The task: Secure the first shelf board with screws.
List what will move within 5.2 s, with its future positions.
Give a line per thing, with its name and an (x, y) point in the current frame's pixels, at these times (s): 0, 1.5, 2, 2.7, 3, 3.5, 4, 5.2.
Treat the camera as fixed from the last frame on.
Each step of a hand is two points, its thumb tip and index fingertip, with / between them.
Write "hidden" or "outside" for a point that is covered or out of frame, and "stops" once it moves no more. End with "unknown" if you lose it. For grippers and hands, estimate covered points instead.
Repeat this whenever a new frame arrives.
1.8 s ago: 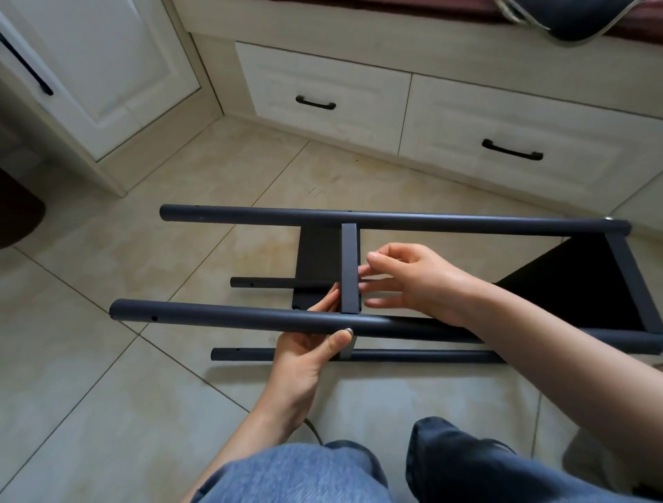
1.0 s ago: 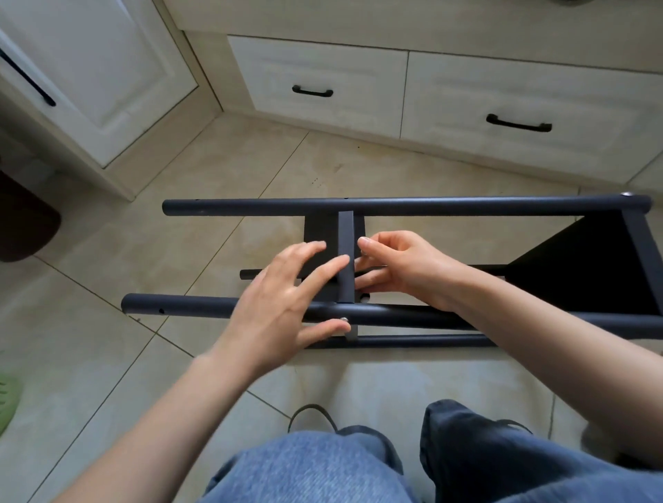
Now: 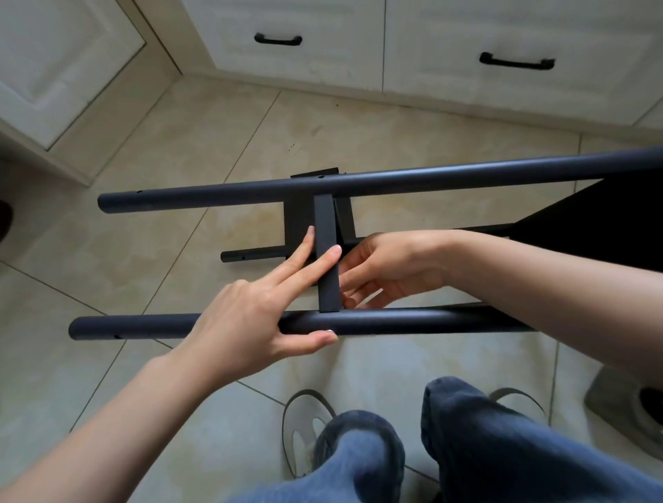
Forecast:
right hand: (332, 286)/(328, 294) (325, 298)/(331, 315) (322, 299)/(329, 312) (331, 296)/(332, 310) (332, 294)/(333, 310) (329, 298)/(333, 312) (327, 295)/(330, 309) (335, 297)/(334, 309)

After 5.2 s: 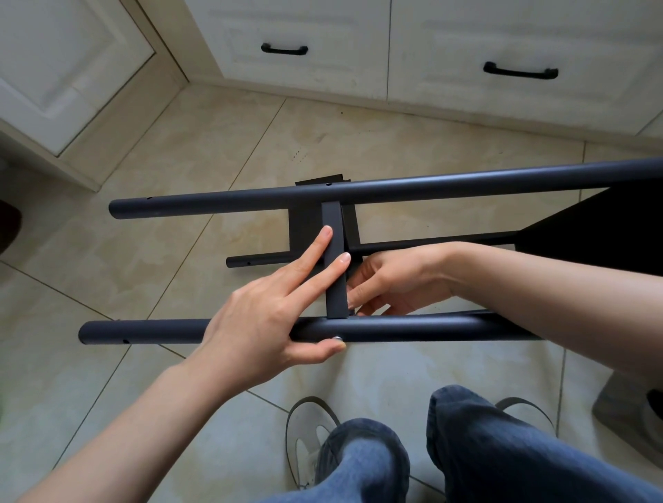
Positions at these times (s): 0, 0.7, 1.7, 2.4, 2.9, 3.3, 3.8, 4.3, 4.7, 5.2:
black metal shelf rack: (338, 273) (337, 276) (339, 266) (402, 136) (576, 44) (581, 99) (522, 144) (512, 148) (532, 143) (538, 135)
left hand: (341, 341)/(345, 251) (340, 343)/(341, 253) (318, 301)/(325, 314) (358, 112)/(358, 95) (512, 45)/(520, 15) (506, 152)/(528, 104) (432, 220)/(439, 158) (449, 292)/(435, 291) (508, 278)/(566, 216) (558, 251)/(615, 182)
right hand: (341, 304)/(340, 316) (346, 299)/(343, 308) (408, 190)/(395, 165) (566, 72)/(556, 44) (660, 169)/outside (595, 270)/(610, 231) (542, 294)/(555, 276) (560, 290)/(562, 274) (572, 286)/(565, 263) (589, 275)/(587, 253)

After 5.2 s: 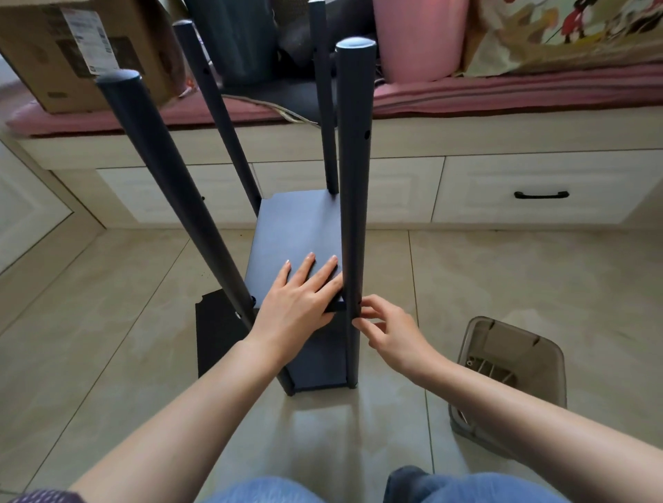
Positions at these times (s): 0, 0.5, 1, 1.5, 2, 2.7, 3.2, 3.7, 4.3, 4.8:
silver screw: hidden hidden hidden hidden hidden hidden (437, 345) (387, 297) (380, 299) (373, 296)
left hand: (334, 306)/(345, 263) (342, 296)/(351, 254) (371, 300)/(352, 253) (369, 300)/(351, 266) (366, 301)/(346, 267) (363, 301)/(345, 268) (350, 316)/(337, 277) (350, 301)/(347, 293) (352, 292)/(364, 290) (350, 293)/(361, 290)
right hand: (352, 316)/(348, 304) (366, 309)/(355, 289) (364, 307)/(358, 288) (470, 353)/(465, 347) (466, 399)/(467, 400) (467, 391)/(476, 391) (436, 344)/(438, 344) (393, 305)/(393, 299) (381, 307)/(384, 301) (373, 303)/(378, 300)

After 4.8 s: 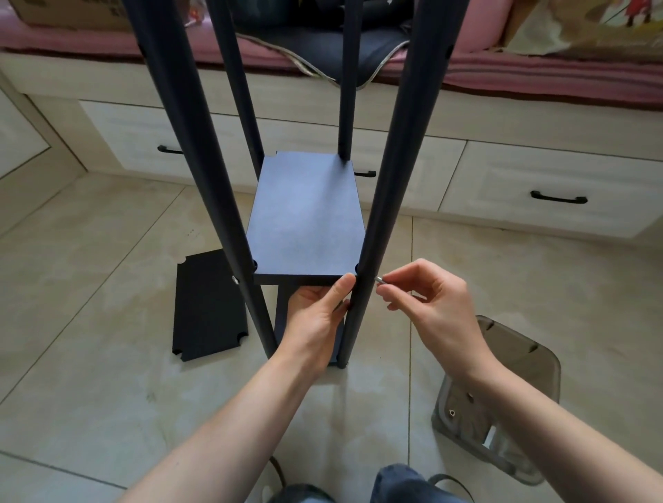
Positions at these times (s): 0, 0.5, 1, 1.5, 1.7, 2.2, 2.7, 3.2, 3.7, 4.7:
black metal shelf rack: (307, 216) (303, 216) (299, 216) (290, 214) (293, 213) (299, 211) (295, 210) (295, 211) (293, 212) (292, 218)
silver screw: (379, 280) (375, 280) (375, 283) (372, 287) (370, 287) (374, 286) (373, 287) (369, 289) (350, 271) (345, 271)
left hand: (354, 274)/(365, 271) (353, 270)/(363, 267) (348, 273)/(358, 269) (346, 270)/(354, 268) (346, 269)/(355, 265) (350, 268)/(359, 271) (346, 266)/(358, 266) (345, 266)/(357, 268) (341, 267)/(355, 267) (336, 276)/(347, 267)
right hand: (378, 288)/(384, 285) (368, 287)/(379, 280) (367, 292)/(360, 247) (365, 295)/(352, 248) (361, 294)/(357, 247) (368, 299)/(385, 286) (370, 299)/(385, 296) (367, 297)/(384, 299) (362, 301)/(353, 261) (352, 296)/(355, 269)

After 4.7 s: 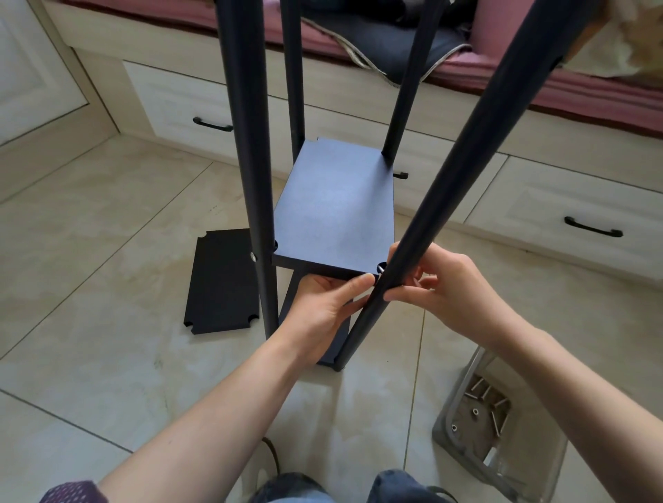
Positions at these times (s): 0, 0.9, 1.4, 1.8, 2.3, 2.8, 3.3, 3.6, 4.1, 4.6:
left hand: (372, 273)/(384, 265) (367, 265)/(382, 262) (356, 256)/(375, 253) (354, 260)/(372, 262) (352, 264)/(372, 268) (350, 267)/(363, 265) (351, 262)/(364, 253) (348, 254)/(367, 260) (349, 255)/(369, 258) (353, 257)/(372, 257)
right hand: (384, 296)/(391, 268) (388, 293)/(393, 263) (382, 294)/(381, 263) (381, 294)/(378, 266) (382, 292)/(380, 267) (382, 293)/(382, 269) (380, 291)/(381, 263) (372, 290)/(373, 260) (379, 286)/(381, 259) (374, 287)/(380, 258)

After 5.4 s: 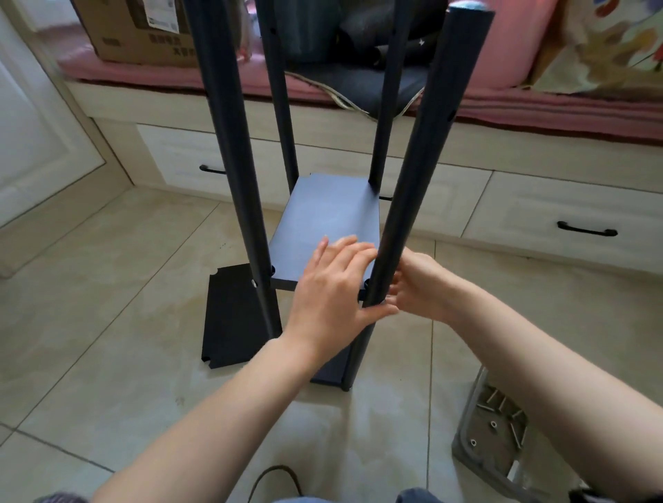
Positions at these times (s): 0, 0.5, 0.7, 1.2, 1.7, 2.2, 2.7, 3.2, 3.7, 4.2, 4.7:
black metal shelf rack: (327, 228) (327, 229) (330, 228) (343, 230) (352, 231) (354, 233) (351, 232) (349, 231) (332, 232) (272, 251) (237, 294)
small silver nut: hidden hidden hidden hidden hidden hidden (500, 424) (438, 304) (389, 292) (341, 280) (294, 307)
left hand: (392, 308)/(374, 255) (382, 306)/(368, 256) (384, 303)/(365, 239) (391, 301)/(368, 250) (393, 301)/(371, 259) (391, 299)/(372, 263) (396, 298)/(373, 261) (403, 301)/(380, 251) (389, 299)/(361, 255) (293, 289)/(276, 259) (238, 342)/(228, 313)
right hand: (377, 239)/(367, 269) (361, 253)/(346, 270) (363, 253)/(348, 269) (448, 323)/(434, 329) (497, 439)/(492, 438) (473, 447)/(472, 440) (504, 425)/(504, 419) (439, 302)/(430, 304) (383, 293)/(375, 300) (337, 279)/(332, 282) (289, 309)/(288, 314)

